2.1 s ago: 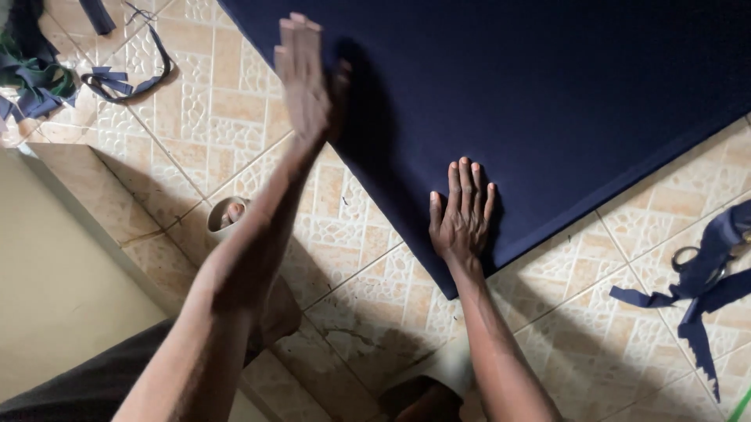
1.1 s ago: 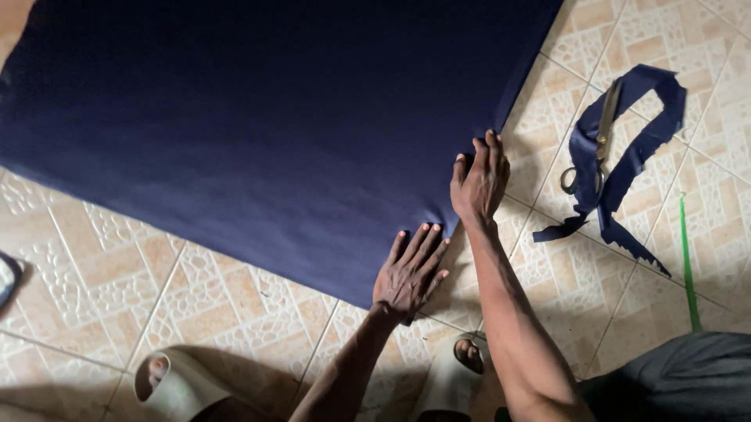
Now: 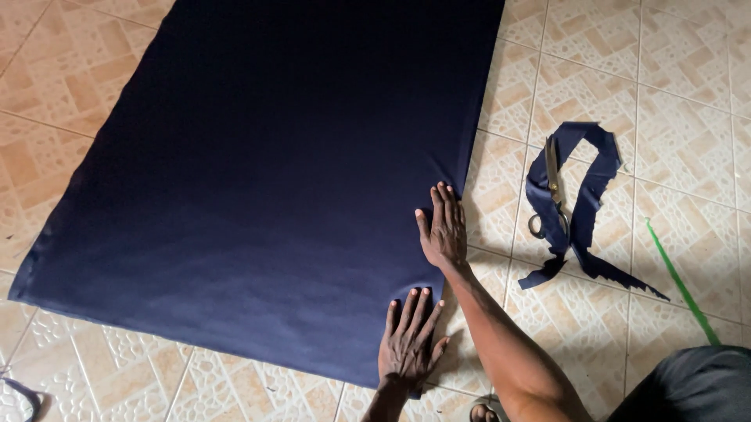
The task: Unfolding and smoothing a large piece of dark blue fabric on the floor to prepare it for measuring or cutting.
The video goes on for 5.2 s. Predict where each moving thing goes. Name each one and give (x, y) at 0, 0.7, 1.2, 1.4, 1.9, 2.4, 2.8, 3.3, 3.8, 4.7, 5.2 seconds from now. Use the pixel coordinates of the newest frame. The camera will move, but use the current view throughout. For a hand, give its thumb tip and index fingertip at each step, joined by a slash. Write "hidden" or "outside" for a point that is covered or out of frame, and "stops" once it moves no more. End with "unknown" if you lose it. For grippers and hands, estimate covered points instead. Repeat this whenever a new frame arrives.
left hand: (447, 337)/(440, 299) (446, 338)/(437, 300) (426, 353)/(434, 309) (426, 372)/(435, 310) (441, 382)/(436, 309) (357, 327)/(356, 305) (286, 299)/(276, 269) (107, 242)/(83, 217) (58, 242)/(37, 247) outside outside/(372, 420)
right hand: (418, 212)/(432, 187) (417, 212)/(433, 189) (419, 213)/(434, 192) (420, 214)/(434, 192) (421, 208)/(436, 183) (368, 254)/(372, 233) (347, 289)/(355, 280) (305, 274)/(323, 243) (293, 281)/(308, 252) (286, 277)/(301, 249) (312, 281)/(330, 259)

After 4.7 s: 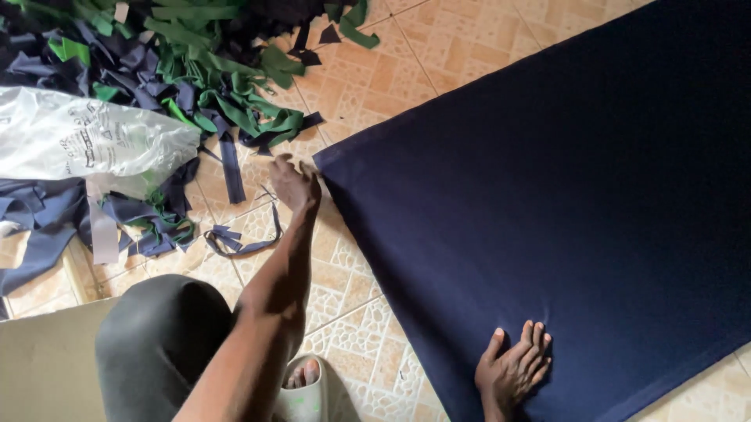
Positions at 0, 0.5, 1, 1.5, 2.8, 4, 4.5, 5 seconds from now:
left hand: (301, 164)/(293, 158) outside outside unknown
right hand: (501, 332)/(532, 324) (557, 381)/(560, 362) unknown

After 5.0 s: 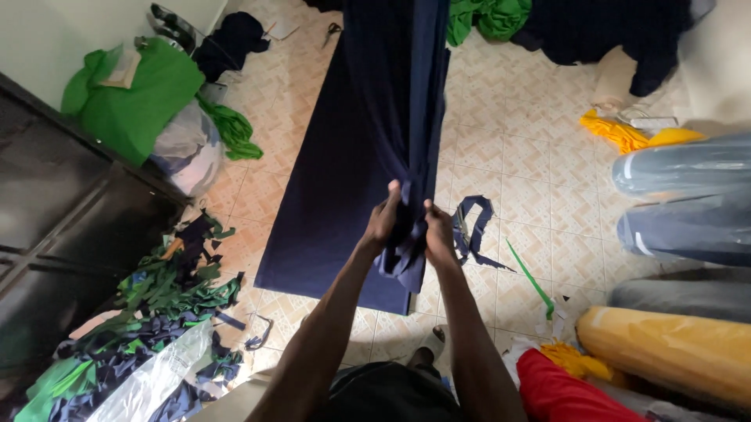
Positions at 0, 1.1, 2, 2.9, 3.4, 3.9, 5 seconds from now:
dark blue fabric sheet: (401, 100) (392, 85) (383, 130) (409, 109) (420, 125) (409, 121) (418, 117)
left hand: (400, 184)/(406, 197) (417, 250)/(414, 244) (332, 207)/(319, 205) (394, 193)/(387, 200) (386, 237)/(372, 237) (356, 234)/(353, 240) (434, 212)/(434, 205)
right hand: (426, 198)/(417, 203) (401, 204)/(420, 214) (472, 226)/(475, 231) (425, 244)/(423, 239) (435, 247)/(451, 255) (437, 247)/(446, 251) (431, 219)/(444, 212)

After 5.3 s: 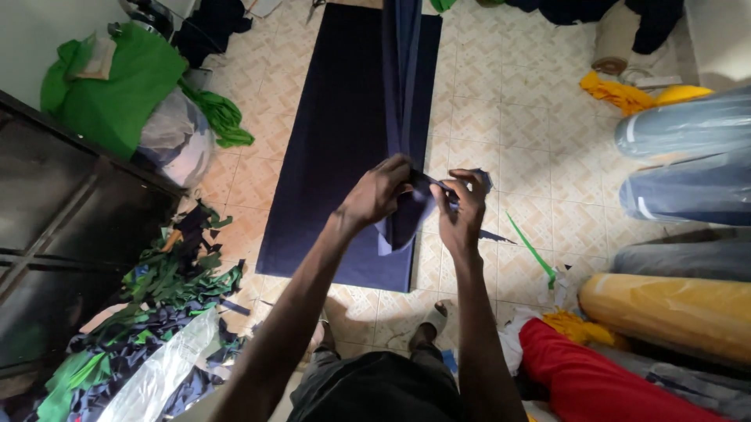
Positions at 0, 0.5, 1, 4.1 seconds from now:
dark blue fabric sheet: (401, 82) (418, 108) (407, 111) (331, 157)
left hand: (418, 186)/(410, 187) (303, 202)/(291, 208) (350, 203)/(340, 204) (191, 205)/(182, 202)
right hand: (433, 186)/(440, 188) (553, 223)/(553, 222) (442, 224)/(442, 225) (447, 206)/(446, 212)

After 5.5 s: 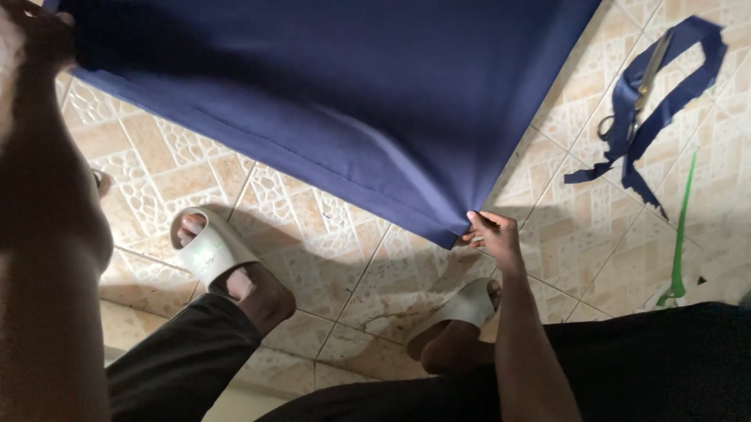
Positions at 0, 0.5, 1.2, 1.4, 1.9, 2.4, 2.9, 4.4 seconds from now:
dark blue fabric sheet: (364, 70) (342, 77) (339, 88) (340, 81) (327, 58) (367, 48) (424, 45) (424, 45)
left hand: (72, 59)/(65, 29) (70, 45)/(43, 33) (41, 21)/(19, 23) (47, 18)/(24, 15) (382, 83)/(383, 64) (503, 185)/(510, 147) (499, 204)/(501, 161) (473, 207)/(494, 173)
right hand: (468, 214)/(468, 214) (454, 225)/(457, 238) (449, 231)/(452, 239) (449, 232)/(453, 239) (449, 235)/(454, 241) (448, 236)/(452, 237) (546, 113)/(560, 99) (546, 79)/(573, 62)

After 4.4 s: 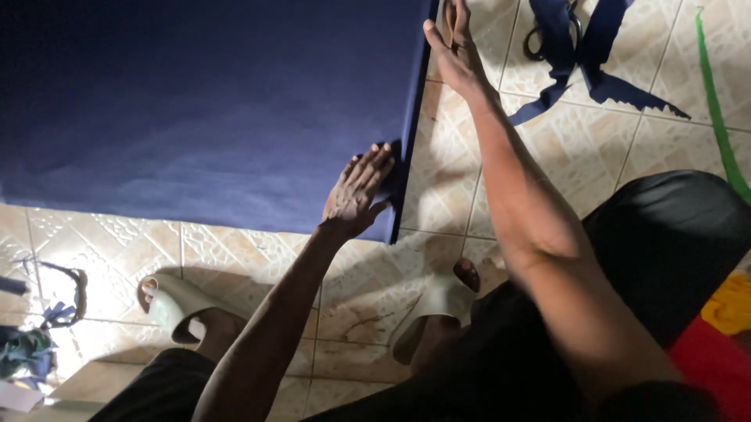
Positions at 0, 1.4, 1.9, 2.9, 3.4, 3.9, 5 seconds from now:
dark blue fabric sheet: (223, 88) (208, 133) (207, 135) (210, 130) (174, 76) stops
left hand: (391, 199)/(394, 158) (382, 224)/(380, 219) (387, 233)/(397, 198) (396, 229)/(398, 192) (392, 230)/(404, 198) (392, 228)/(401, 206) (351, 217)/(352, 193)
right hand: (427, 28)/outside (390, 240)/(396, 233) (392, 234)/(404, 226) (399, 202)/(405, 197) (411, 163)/(412, 163) (385, 89)/(410, 52) (300, 108)/(299, 69)

